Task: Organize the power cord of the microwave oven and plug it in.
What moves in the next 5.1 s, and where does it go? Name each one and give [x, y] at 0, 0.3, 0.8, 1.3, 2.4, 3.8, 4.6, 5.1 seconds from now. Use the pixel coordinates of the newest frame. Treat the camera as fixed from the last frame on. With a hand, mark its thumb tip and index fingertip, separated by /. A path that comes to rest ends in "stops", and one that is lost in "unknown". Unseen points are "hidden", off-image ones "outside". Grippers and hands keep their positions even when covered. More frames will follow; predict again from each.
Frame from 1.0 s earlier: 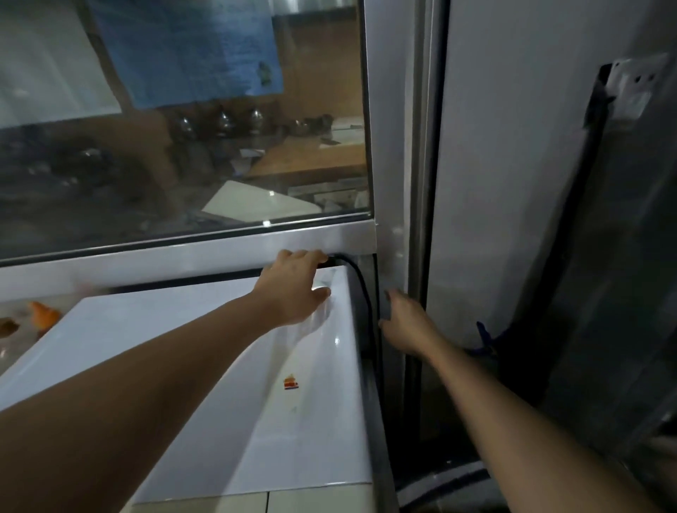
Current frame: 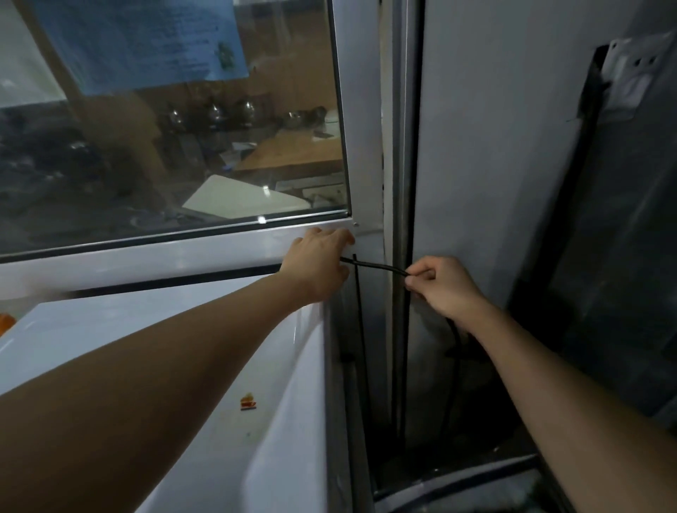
black power cord: [383, 268] [389, 250] [417, 255] [471, 223] outside outside [510, 76] [394, 242]
left hand: [346, 261]/[351, 234] [369, 248]/[372, 244] [326, 218]/[330, 222] [396, 157]/[398, 164] [448, 136]/[436, 120] [373, 159]/[372, 136] [368, 192]/[374, 193] [336, 204]/[342, 206]
right hand: [405, 280]/[401, 277] [400, 256]/[400, 250] [438, 287]/[437, 295] [433, 185]/[431, 190] outside outside [552, 51]/[535, 78] [390, 182]/[381, 184]

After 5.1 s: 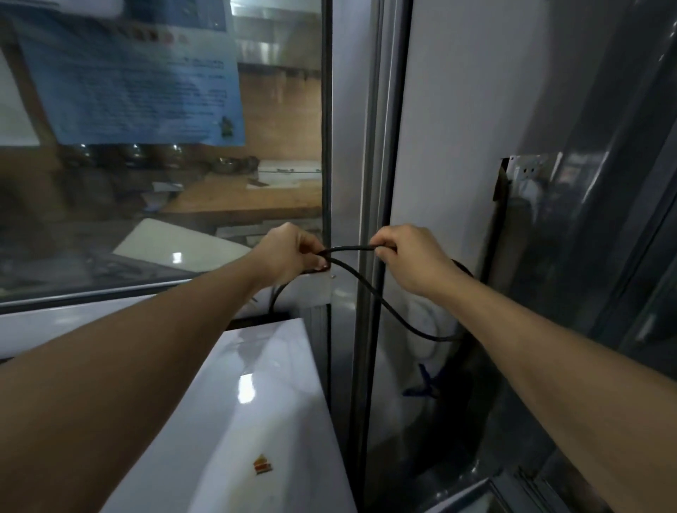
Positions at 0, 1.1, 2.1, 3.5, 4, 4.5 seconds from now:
black power cord: [376, 294] [343, 291] [320, 302] [317, 319] stops
left hand: [325, 261]/[329, 263] [309, 285]/[309, 276] [259, 312]/[259, 298] [251, 314]/[253, 299] [243, 314]/[244, 298] [244, 316]/[241, 300]
right hand: [374, 244]/[365, 245] [335, 290]/[345, 294] [322, 325]/[330, 331] [325, 351]/[330, 364] [329, 349]/[319, 352] [320, 350]/[324, 337]

